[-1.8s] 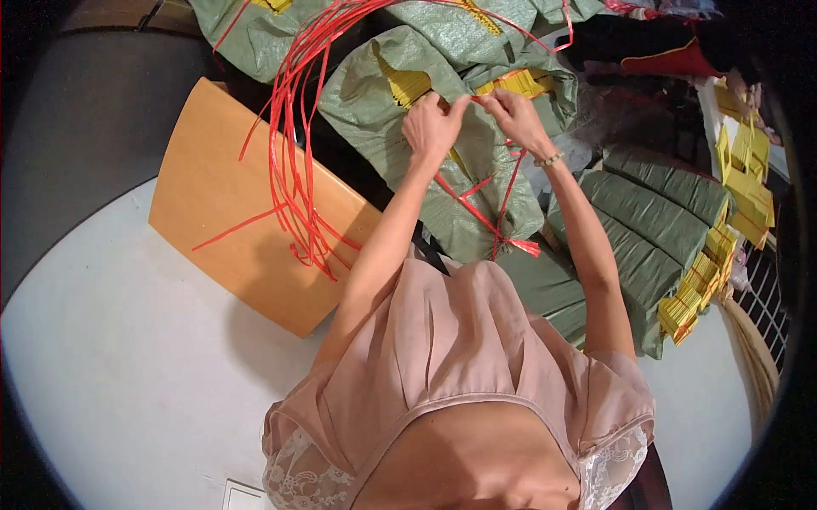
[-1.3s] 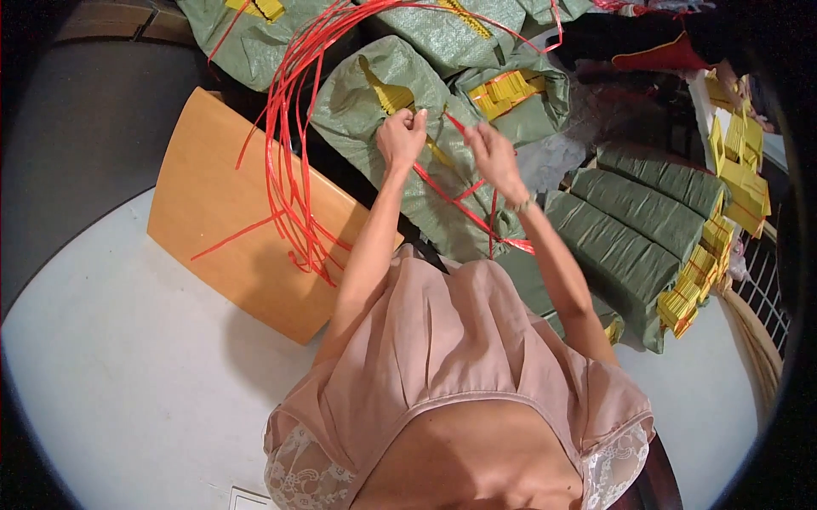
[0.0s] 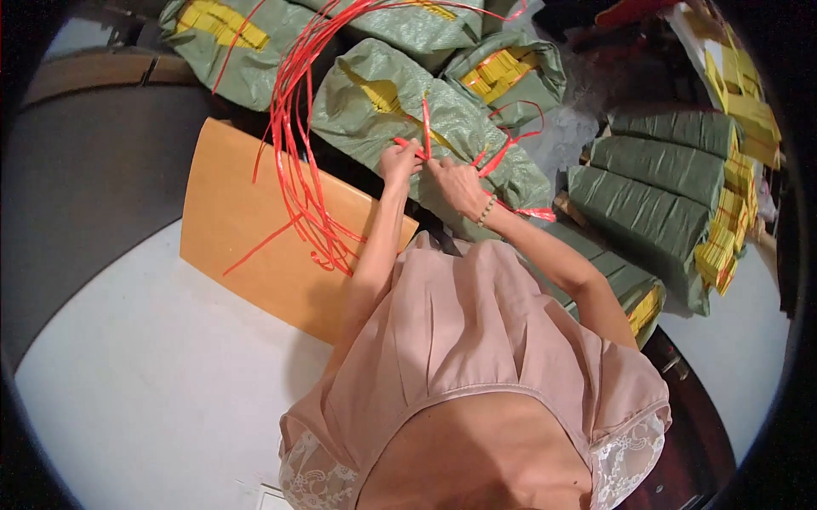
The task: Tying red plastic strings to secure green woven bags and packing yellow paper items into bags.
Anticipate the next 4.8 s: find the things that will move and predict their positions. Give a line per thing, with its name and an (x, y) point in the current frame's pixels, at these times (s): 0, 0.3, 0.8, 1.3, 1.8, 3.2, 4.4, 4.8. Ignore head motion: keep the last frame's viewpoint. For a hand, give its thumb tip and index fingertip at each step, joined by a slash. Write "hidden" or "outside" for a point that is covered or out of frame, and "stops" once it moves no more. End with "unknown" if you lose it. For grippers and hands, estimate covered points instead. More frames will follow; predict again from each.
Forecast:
knotted red plastic tying strings: (428, 158) (426, 160) (412, 157) (409, 160) (404, 147) (400, 127) stops
left hand: (413, 139)/(417, 149) (410, 153)/(416, 145) (410, 159)/(417, 149) (395, 153)/(395, 156) (325, 173)/(322, 194) (341, 115)/(335, 109) (364, 106)/(377, 108) (352, 128)/(360, 126)
right hand: (443, 175)/(440, 168) (440, 169)/(433, 163) (427, 176)/(421, 169) (442, 182)/(439, 171) (438, 204)/(429, 187) (358, 70)/(357, 83) (474, 188)/(470, 177) (423, 171)/(417, 167)

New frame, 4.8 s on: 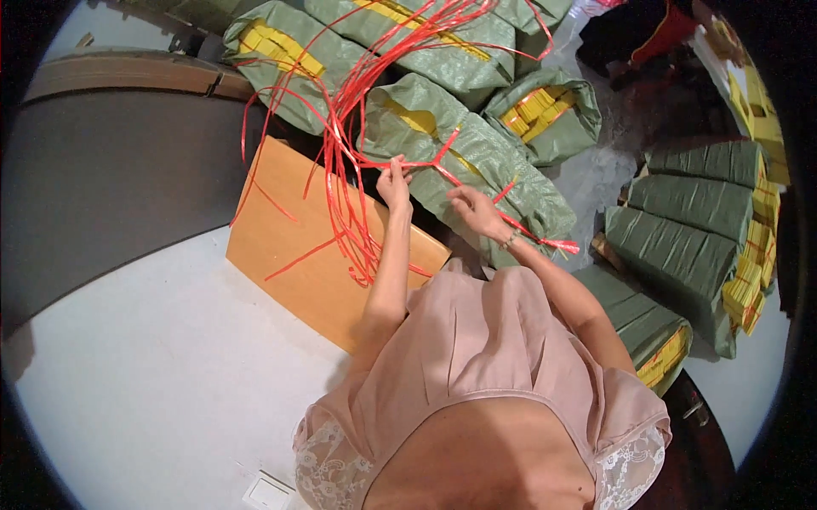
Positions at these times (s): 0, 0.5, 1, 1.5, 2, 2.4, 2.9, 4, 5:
green woven bag with yellow paper: (462, 168) (459, 171) (457, 166) (461, 162) (461, 162) (461, 162) (461, 162) (437, 158) (444, 155)
left hand: (394, 158)/(402, 157) (383, 151)/(394, 148) (381, 151)/(394, 150) (377, 150)/(389, 148) (379, 147)/(390, 145) (379, 146)/(390, 144) (382, 144)/(395, 141) (391, 122)/(380, 119) (388, 122)/(396, 115)
right hand: (456, 202)/(452, 198) (395, 126)/(407, 113) (408, 110)/(411, 105) (497, 232)/(494, 219) (484, 205)/(476, 190) (460, 197)/(468, 182) (469, 191)/(478, 190) (403, 92)/(401, 79) (381, 119)/(384, 99)

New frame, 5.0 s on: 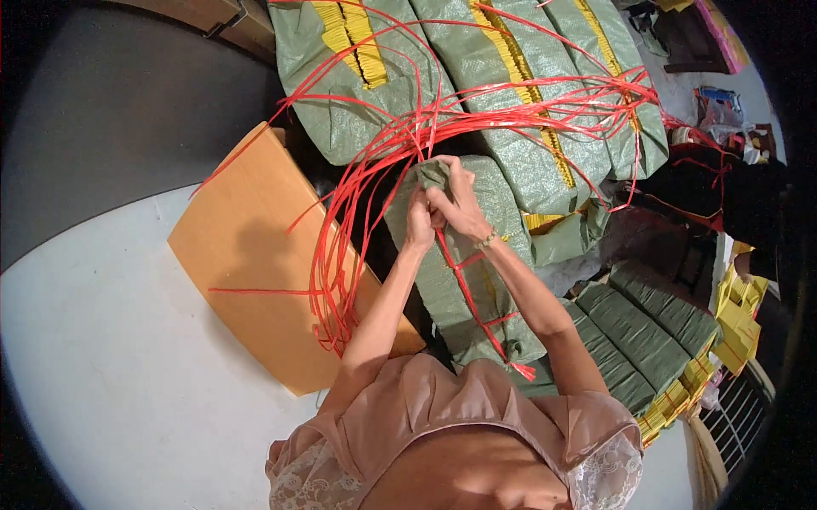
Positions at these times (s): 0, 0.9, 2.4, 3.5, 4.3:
left hand: (423, 186)/(436, 182) (409, 194)/(416, 184) (416, 185)/(416, 181) (449, 185)/(435, 178) (446, 178)/(434, 161)
right hand: (426, 195)/(437, 162) (443, 182)/(441, 199) (434, 178)/(440, 185) (449, 209)/(444, 192) (450, 133)/(461, 131)

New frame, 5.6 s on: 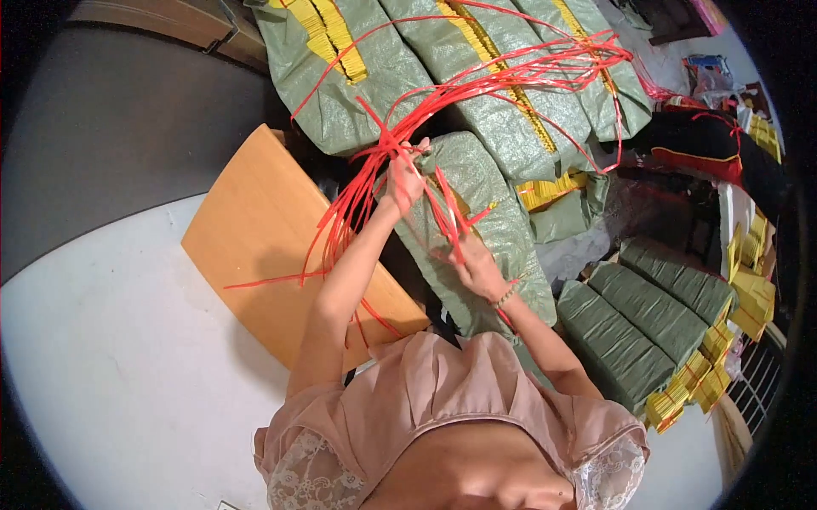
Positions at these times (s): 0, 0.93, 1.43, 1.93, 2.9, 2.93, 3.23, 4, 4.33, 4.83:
left hand: (437, 155)/(436, 143) (428, 144)/(419, 142) (434, 149)/(434, 139) (426, 153)/(426, 151) (442, 144)/(435, 145) (444, 144)/(437, 146) (434, 145)/(433, 148) (428, 141)/(436, 142) (433, 142)/(438, 142) (430, 188)/(429, 173)
right hand: (459, 258)/(464, 255) (388, 327)/(387, 320) (458, 190)/(474, 183) (529, 309)/(525, 322) (456, 176)/(473, 159) (453, 172)/(470, 157) (455, 168)/(466, 175) (459, 186)/(466, 181) (458, 192)/(465, 187) (459, 192)/(466, 190)

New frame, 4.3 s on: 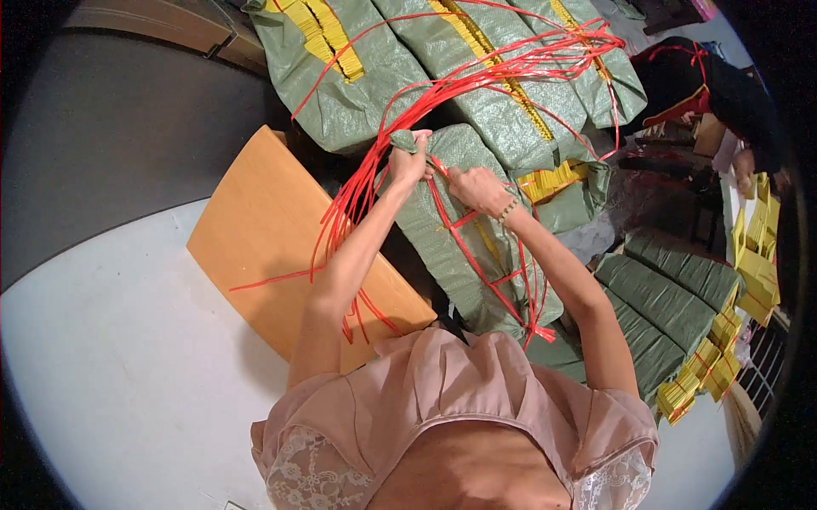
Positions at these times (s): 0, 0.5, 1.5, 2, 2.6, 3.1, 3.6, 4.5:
left hand: (424, 136)/(430, 136) (425, 182)/(422, 167) (434, 159)/(427, 151) (428, 166)/(434, 158) (434, 188)/(442, 182) (430, 184)/(442, 179) (444, 191)/(438, 187) (440, 201)/(439, 188)
right hand: (453, 184)/(460, 179) (454, 184)/(461, 182) (436, 196)/(455, 193) (444, 191)/(456, 195) (445, 191)/(459, 196) (446, 188)/(456, 193) (464, 199)/(469, 207) (431, 203)/(418, 205)

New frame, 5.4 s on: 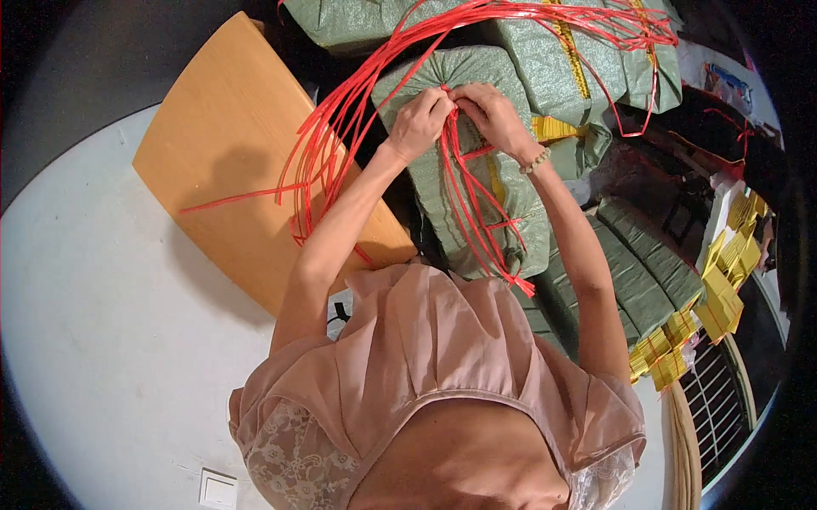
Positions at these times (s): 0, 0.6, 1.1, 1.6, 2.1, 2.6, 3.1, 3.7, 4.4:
knotted red plastic tying strings: (460, 158) (460, 158) (460, 158) (460, 157) (460, 156) (460, 150) (462, 150) (467, 140) (466, 138)
right hand: (464, 104)/(458, 95) (468, 108)/(459, 102) (468, 106)/(465, 100) (475, 119)/(486, 117) (484, 113)/(500, 115) (507, 50)/(494, 59) (532, 54)/(517, 50) (572, 52)/(566, 64) (579, 30)/(574, 58)

